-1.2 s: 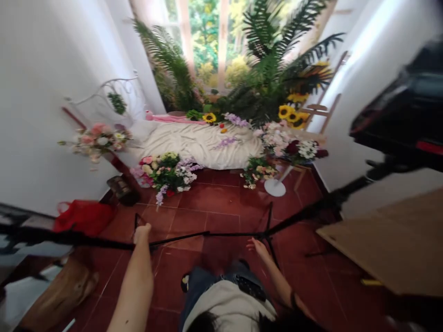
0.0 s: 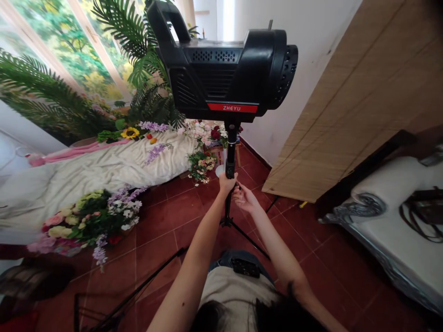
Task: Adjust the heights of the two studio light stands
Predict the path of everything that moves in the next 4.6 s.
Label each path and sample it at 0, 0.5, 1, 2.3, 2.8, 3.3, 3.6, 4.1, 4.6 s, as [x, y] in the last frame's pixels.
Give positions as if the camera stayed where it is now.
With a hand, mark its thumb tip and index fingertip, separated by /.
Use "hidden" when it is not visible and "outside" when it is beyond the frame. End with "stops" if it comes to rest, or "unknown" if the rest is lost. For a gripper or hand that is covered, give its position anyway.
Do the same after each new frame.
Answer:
light stand with black ZHEYU LED light: [230, 164] [230, 166] [230, 165] [230, 165] [230, 162] [232, 153] [233, 145] [234, 133] [232, 132]
right hand: [238, 184]/[238, 189] [234, 189]/[234, 193] [244, 187]/[237, 197] [230, 183]/[233, 173] [229, 175]/[229, 169] [229, 166]/[230, 160] [228, 157]/[231, 151] [225, 145]/[228, 140] [227, 147]/[228, 138]

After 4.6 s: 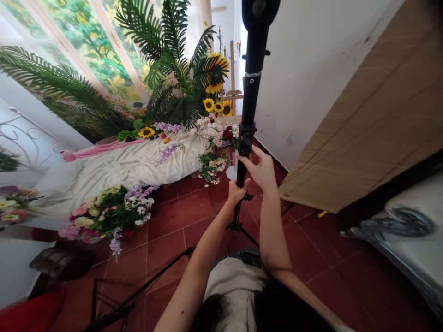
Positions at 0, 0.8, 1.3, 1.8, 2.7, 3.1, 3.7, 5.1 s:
right hand: [239, 157]/[240, 146] [254, 198]/[253, 190] [251, 198]/[251, 200] unknown

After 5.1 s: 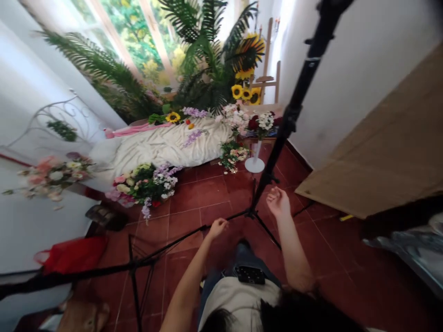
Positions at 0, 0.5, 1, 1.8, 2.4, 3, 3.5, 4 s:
light stand with black dome lamp: [62, 278] [62, 278] [62, 278] [32, 282] [30, 287] [33, 288] [38, 282] [49, 273]
left hand: [228, 222]/[228, 224] outside unknown
right hand: [277, 189]/[276, 192] [191, 248]/[191, 249] [80, 328]/[94, 326] [33, 286]/[41, 289] [15, 290]/[23, 289] [33, 285]/[26, 287] [30, 286]/[26, 285] [23, 287]/[28, 285]

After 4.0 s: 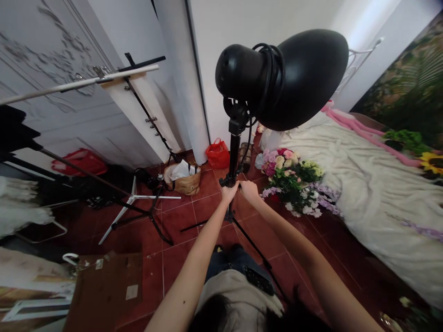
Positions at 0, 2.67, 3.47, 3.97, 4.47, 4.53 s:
light stand with black dome lamp: [232, 171] [240, 141] [235, 143] stops

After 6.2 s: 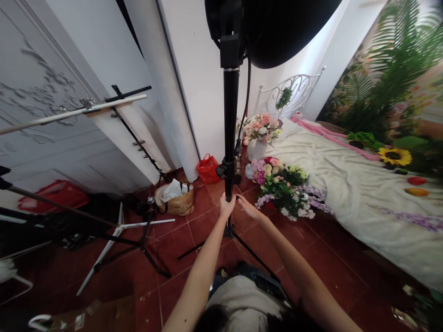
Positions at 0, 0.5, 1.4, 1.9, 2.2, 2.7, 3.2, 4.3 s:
light stand with black dome lamp: [229, 164] [228, 164] [231, 165] [232, 166] [230, 163] [231, 181] [231, 181] hidden
left hand: [235, 196]/[233, 197] [235, 196]/[233, 197] [234, 200]/[231, 198] [234, 202]/[229, 201] [234, 202]/[230, 201] [243, 222]/[237, 217] unknown
right hand: [239, 200]/[235, 195] [240, 200]/[236, 196] [235, 195]/[238, 202] [245, 237]/[242, 237] [263, 258]/[258, 257] outside unknown

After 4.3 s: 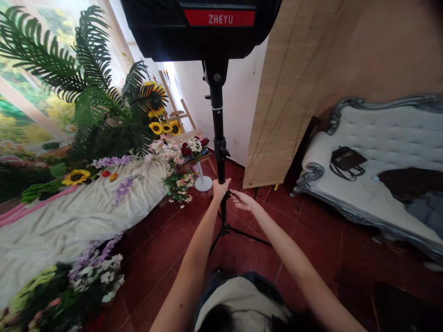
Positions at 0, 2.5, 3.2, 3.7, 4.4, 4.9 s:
light stand with black ZHEYU LED light: [220, 148] [218, 145] [220, 162] [221, 174] stops
left hand: [230, 178]/[226, 185] [228, 181]/[225, 184] [229, 190]/[226, 188] [228, 189]/[226, 188] [230, 189]/[226, 189] [232, 188]/[228, 190]
right hand: [230, 190]/[231, 195] [213, 150]/[214, 156] [213, 169]/[217, 168] [215, 181]/[220, 178] [221, 191]/[225, 180] [235, 200]/[233, 193]

